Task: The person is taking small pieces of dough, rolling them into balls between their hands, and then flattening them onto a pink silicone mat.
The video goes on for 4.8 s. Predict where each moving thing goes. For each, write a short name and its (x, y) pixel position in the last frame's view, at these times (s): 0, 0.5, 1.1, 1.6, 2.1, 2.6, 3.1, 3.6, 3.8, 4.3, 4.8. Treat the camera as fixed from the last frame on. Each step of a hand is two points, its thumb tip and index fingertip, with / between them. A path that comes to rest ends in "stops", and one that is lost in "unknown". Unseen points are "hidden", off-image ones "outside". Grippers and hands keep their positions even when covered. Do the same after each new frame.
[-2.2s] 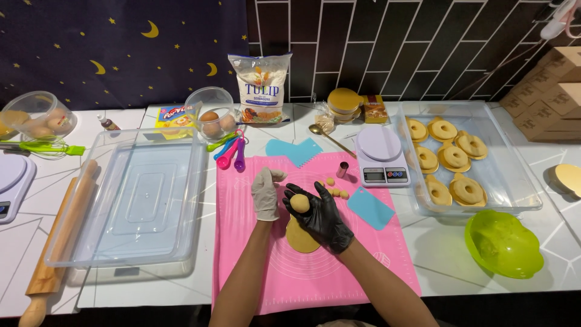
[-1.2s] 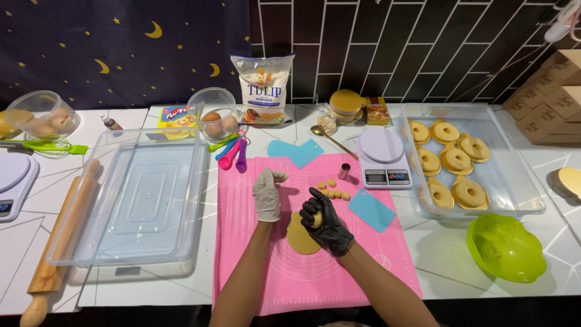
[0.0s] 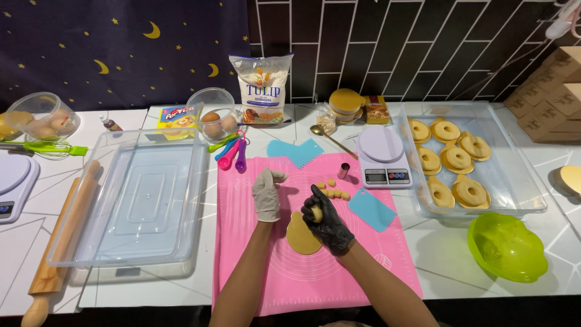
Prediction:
pale yellow dough ball: (316, 213) (315, 207) (315, 202) (304, 201) (320, 215) (310, 206) (307, 203) (320, 215) (316, 212) (314, 195) (311, 205)
right hand: (313, 185)/(314, 198) (323, 181)/(308, 190) (321, 183)/(306, 184) (317, 183)/(301, 179) (319, 184)/(321, 203) (313, 185)/(298, 185) (313, 188)/(304, 184) (321, 183)/(323, 202) (319, 186)/(318, 199) (324, 183)/(310, 179) (318, 187)/(307, 184)

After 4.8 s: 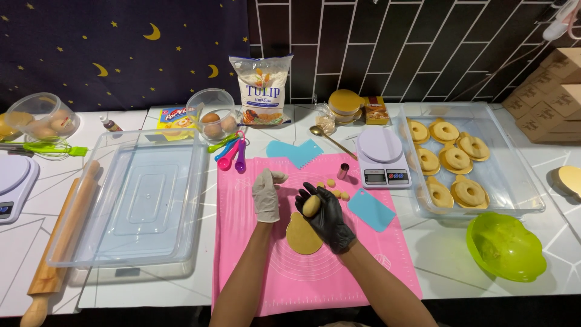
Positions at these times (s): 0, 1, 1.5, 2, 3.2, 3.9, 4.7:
pale yellow dough ball: (310, 205) (304, 194) (318, 215) (302, 200) (317, 213) stops
right hand: (318, 187)/(307, 185) (312, 186)/(300, 181) (320, 183)/(321, 202) (311, 187)/(295, 182) (316, 181)/(313, 197) (321, 185)/(323, 202) (316, 186)/(317, 200)

